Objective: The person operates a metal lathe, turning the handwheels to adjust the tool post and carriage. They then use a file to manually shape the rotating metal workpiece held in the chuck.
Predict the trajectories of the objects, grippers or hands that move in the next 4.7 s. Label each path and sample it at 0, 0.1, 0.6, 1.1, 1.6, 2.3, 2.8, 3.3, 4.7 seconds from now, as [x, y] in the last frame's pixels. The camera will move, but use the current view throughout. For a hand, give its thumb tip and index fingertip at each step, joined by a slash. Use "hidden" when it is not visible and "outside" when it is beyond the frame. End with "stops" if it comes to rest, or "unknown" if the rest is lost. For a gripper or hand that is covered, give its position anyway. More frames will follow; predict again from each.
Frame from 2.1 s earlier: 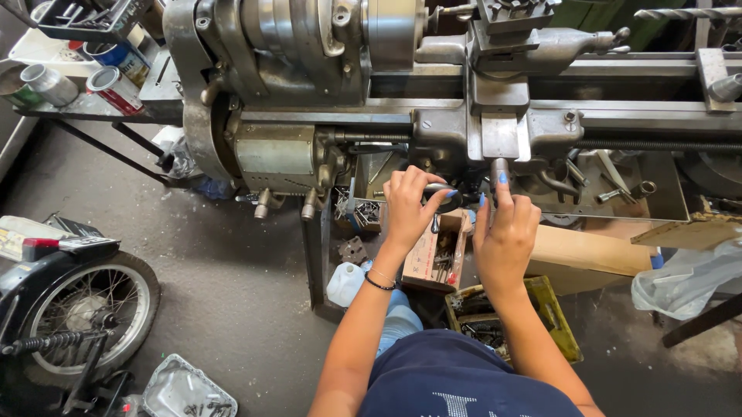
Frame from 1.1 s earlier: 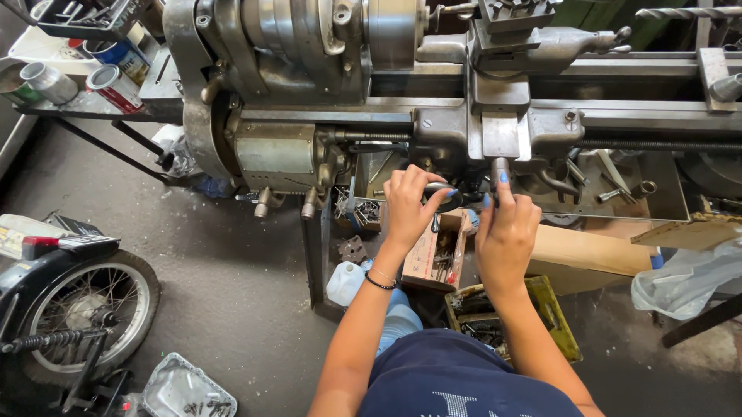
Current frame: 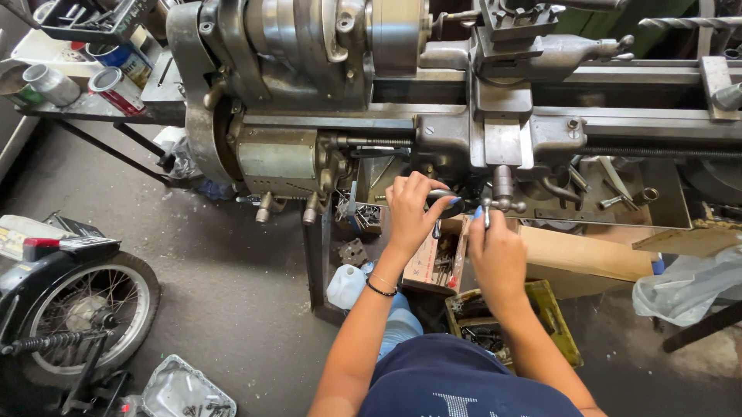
black carriage handwheel: [436, 200] [437, 201] [432, 202] [435, 205] [442, 199] [455, 206] [478, 206] stops
lathe carriage with tool post: [502, 93] [504, 95] [501, 94] [505, 94] [517, 93] [536, 96] [561, 94] stops
left hand: [456, 200]/[445, 191] [456, 200]/[444, 191] [431, 195]/[425, 170] [452, 204]/[441, 190] [431, 191]/[426, 181] [393, 195]/[392, 191] [397, 205]/[395, 202] [429, 200]/[427, 196] [383, 188]/[383, 182]
right hand: [478, 217]/[484, 226] [494, 216]/[498, 222] [457, 238]/[468, 243] [418, 239]/[420, 237] [457, 212]/[458, 225] [465, 210]/[477, 229] [420, 212]/[437, 227] [468, 229]/[477, 243] [401, 194]/[400, 180]

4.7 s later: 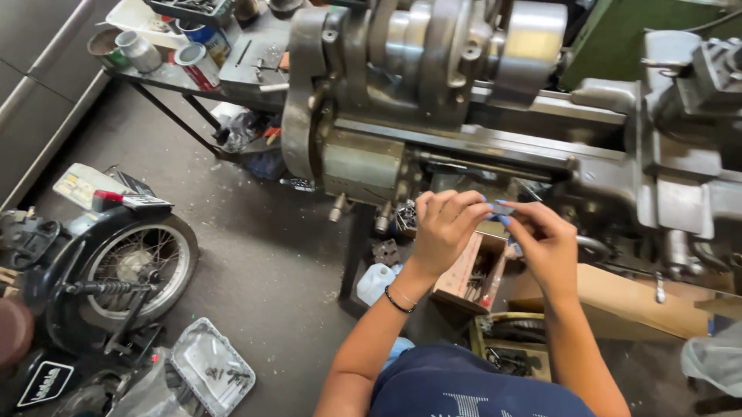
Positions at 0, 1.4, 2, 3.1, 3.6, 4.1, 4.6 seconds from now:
small flat gray abrasive file: [501, 210] [400, 148] [572, 156] [616, 67] [616, 66] [636, 67] [667, 56]
left hand: [487, 212]/[489, 206] outside outside outside outside outside outside/[338, 2]
right hand: [500, 219]/[503, 206] [393, 147]/[396, 145] [567, 147]/[583, 155] [620, 48]/[623, 63] [624, 45]/[626, 59] [641, 45]/[654, 55] [668, 50]/[669, 31]

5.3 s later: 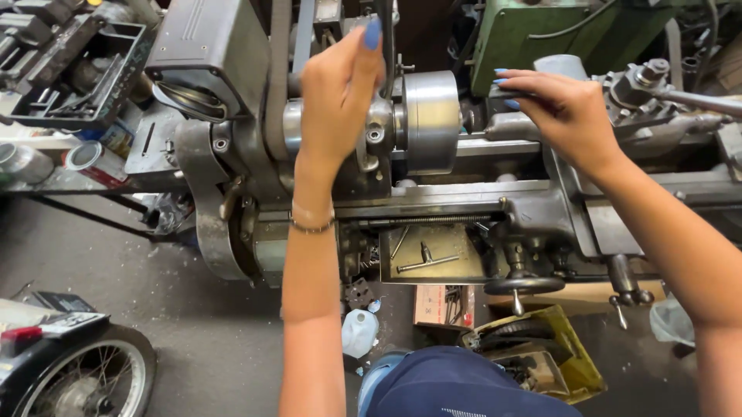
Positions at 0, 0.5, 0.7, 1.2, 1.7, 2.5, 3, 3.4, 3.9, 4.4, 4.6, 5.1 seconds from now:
small flat gray abrasive file: [510, 93] [496, 91] [489, 97] [480, 103] [479, 108] [479, 111] stops
long metal clutch lever: [384, 41] [384, 36] [387, 37] [386, 55] [386, 57] [383, 55] [388, 30] [388, 27] [386, 33] stops
left hand: [369, 42]/[375, 86] [384, 31]/[385, 61] [384, 30]/[378, 74] [385, 32]/[375, 96] [384, 32]/[373, 99] [393, 37]/[360, 89] [391, 37]/[378, 82] [388, 36]/[374, 81] [387, 39]/[378, 86] [418, 62]/[384, 95] [406, 48]/[373, 85] [404, 48]/[372, 85]
right hand: [512, 102]/[502, 85] [501, 98]/[496, 87] [495, 106]/[487, 90] [492, 113]/[479, 94] [491, 119]/[477, 102] [489, 125]/[476, 102] [491, 124]/[477, 104] [493, 125]/[479, 105] stops

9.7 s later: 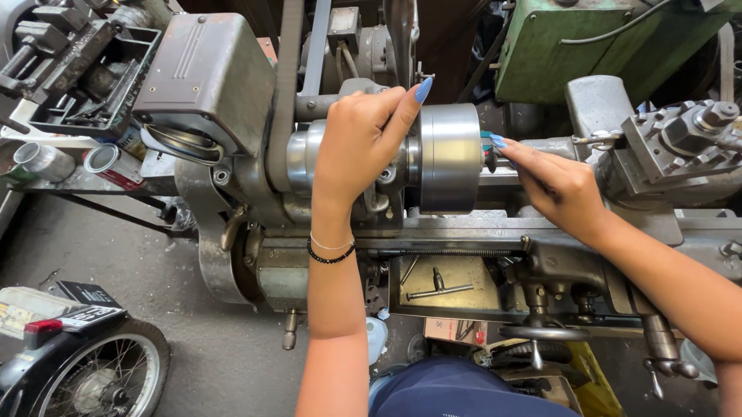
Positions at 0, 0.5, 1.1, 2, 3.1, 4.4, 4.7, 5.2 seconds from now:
small flat gray abrasive file: [501, 149] [500, 149] [501, 148] [501, 149] [530, 120] [497, 145] stops
right hand: [523, 166]/[504, 150] [523, 167]/[504, 150] [523, 167]/[504, 150] [523, 166]/[503, 150] [555, 134]/[534, 118] [529, 152]/[504, 150] [517, 155]/[503, 151] [510, 157]/[508, 146]

